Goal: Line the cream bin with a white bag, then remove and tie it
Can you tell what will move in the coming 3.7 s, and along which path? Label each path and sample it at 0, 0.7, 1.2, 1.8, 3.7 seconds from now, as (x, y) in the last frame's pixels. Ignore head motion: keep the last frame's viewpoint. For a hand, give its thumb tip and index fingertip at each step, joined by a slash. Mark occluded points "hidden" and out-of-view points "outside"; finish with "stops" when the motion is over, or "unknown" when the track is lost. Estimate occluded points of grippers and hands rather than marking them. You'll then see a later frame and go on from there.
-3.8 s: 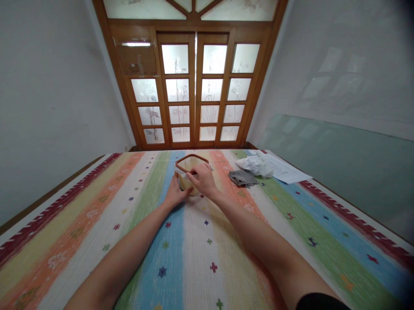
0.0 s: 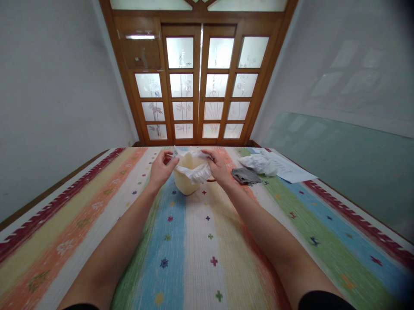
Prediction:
empty white plastic bag: (193, 168) (185, 166) (183, 165) (185, 175) (184, 175)
left hand: (177, 159)/(174, 155) (154, 159)/(157, 162) (151, 159)/(154, 156) (147, 157)/(148, 155) (164, 174)/(167, 172)
right hand: (208, 159)/(202, 152) (207, 156)/(209, 161) (214, 156)/(210, 155) (216, 174)/(211, 171) (200, 178)/(197, 175)

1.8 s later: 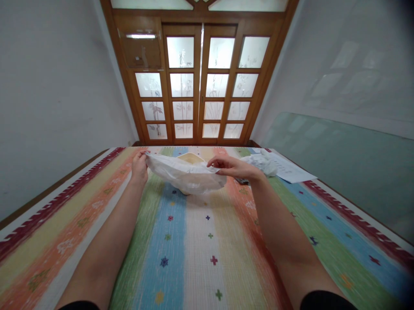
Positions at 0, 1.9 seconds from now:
left hand: (148, 156)/(148, 155) (164, 174)/(167, 172)
right hand: (216, 174)/(211, 170) (200, 177)/(197, 175)

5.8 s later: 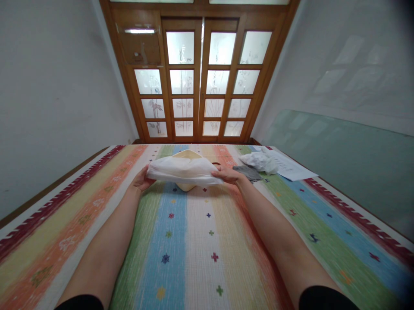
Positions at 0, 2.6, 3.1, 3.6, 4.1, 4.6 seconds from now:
empty white plastic bag: (184, 171) (180, 180) (175, 178) (183, 183) (198, 175) (181, 175)
left hand: (152, 165)/(154, 164) (165, 145)/(166, 145) (127, 141)/(129, 146) (170, 156)/(170, 156) (192, 178)/(198, 169) (173, 159)/(175, 159)

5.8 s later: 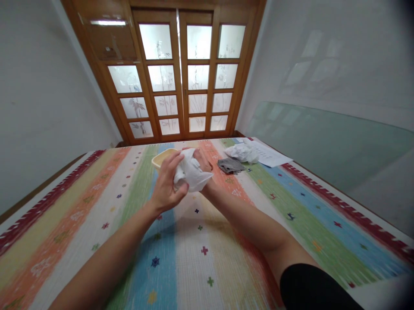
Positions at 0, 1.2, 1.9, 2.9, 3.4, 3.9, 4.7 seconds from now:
cream bin: (162, 161) (162, 161) (162, 161) (162, 161) (167, 165) (166, 165) (168, 175)
empty white plastic bag: (190, 171) (129, 180) hidden (110, 193) stops
grey cloth: (231, 165) (220, 171) (116, 173) (130, 176) (127, 178) stops
filled knotted white bag: (243, 152) (243, 152) (243, 152) (242, 153) (232, 153) (224, 152) (177, 152)
left hand: (186, 182)/(184, 160) (130, 185)/(127, 175) (133, 188)/(136, 190) (145, 185)/(146, 176) (173, 183)/(154, 166) (179, 180)/(160, 165) (174, 187)/(163, 164)
right hand: (193, 150)/(187, 154) (222, 176)/(222, 175) (131, 181)/(124, 177) (231, 152)/(232, 150) unknown

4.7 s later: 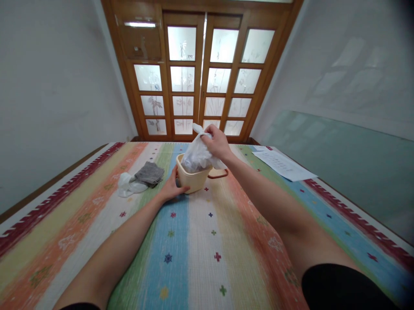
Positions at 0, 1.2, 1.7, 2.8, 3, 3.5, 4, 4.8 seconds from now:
filled knotted white bag: (200, 153) (193, 166) (194, 161) (199, 166) (198, 168) (197, 169) (196, 166) (195, 164)
left hand: (189, 188)/(180, 164) (184, 154)/(184, 157) (188, 152)/(187, 151) (190, 155)/(189, 150) (193, 161)/(194, 155) (191, 164)/(192, 164) (186, 163)/(190, 156) (185, 160)/(189, 163)
right hand: (203, 136)/(206, 136) (196, 158)/(193, 156) (197, 162)/(193, 151) (192, 159)/(192, 160) (198, 157)/(194, 157) (200, 156)/(198, 157) (200, 154)/(200, 155) (201, 154)/(203, 156)

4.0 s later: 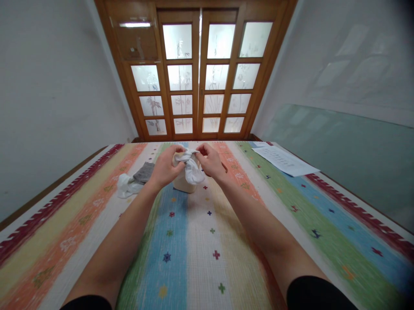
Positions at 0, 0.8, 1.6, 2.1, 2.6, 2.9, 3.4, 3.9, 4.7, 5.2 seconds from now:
filled knotted white bag: (190, 164) (190, 163) (192, 163) (186, 158) (192, 159) (191, 156) (193, 152) (192, 153) (179, 158) (187, 160)
left hand: (182, 162)/(185, 154) (181, 160)/(185, 162) (188, 170)/(192, 170) (178, 161)/(180, 160) (189, 165)/(186, 166) (178, 161)/(178, 170) (175, 156)/(174, 154) (190, 164)/(194, 158) (188, 162)/(187, 165) (185, 167)/(192, 168)
right hand: (196, 152)/(196, 153) (197, 152)/(200, 155) (198, 154)/(195, 157) (197, 150)/(194, 154) (203, 144)/(203, 148) (209, 143)/(210, 148) (218, 142)/(219, 145) (209, 138)/(207, 145) (189, 160)/(199, 170) (195, 156)/(194, 159)

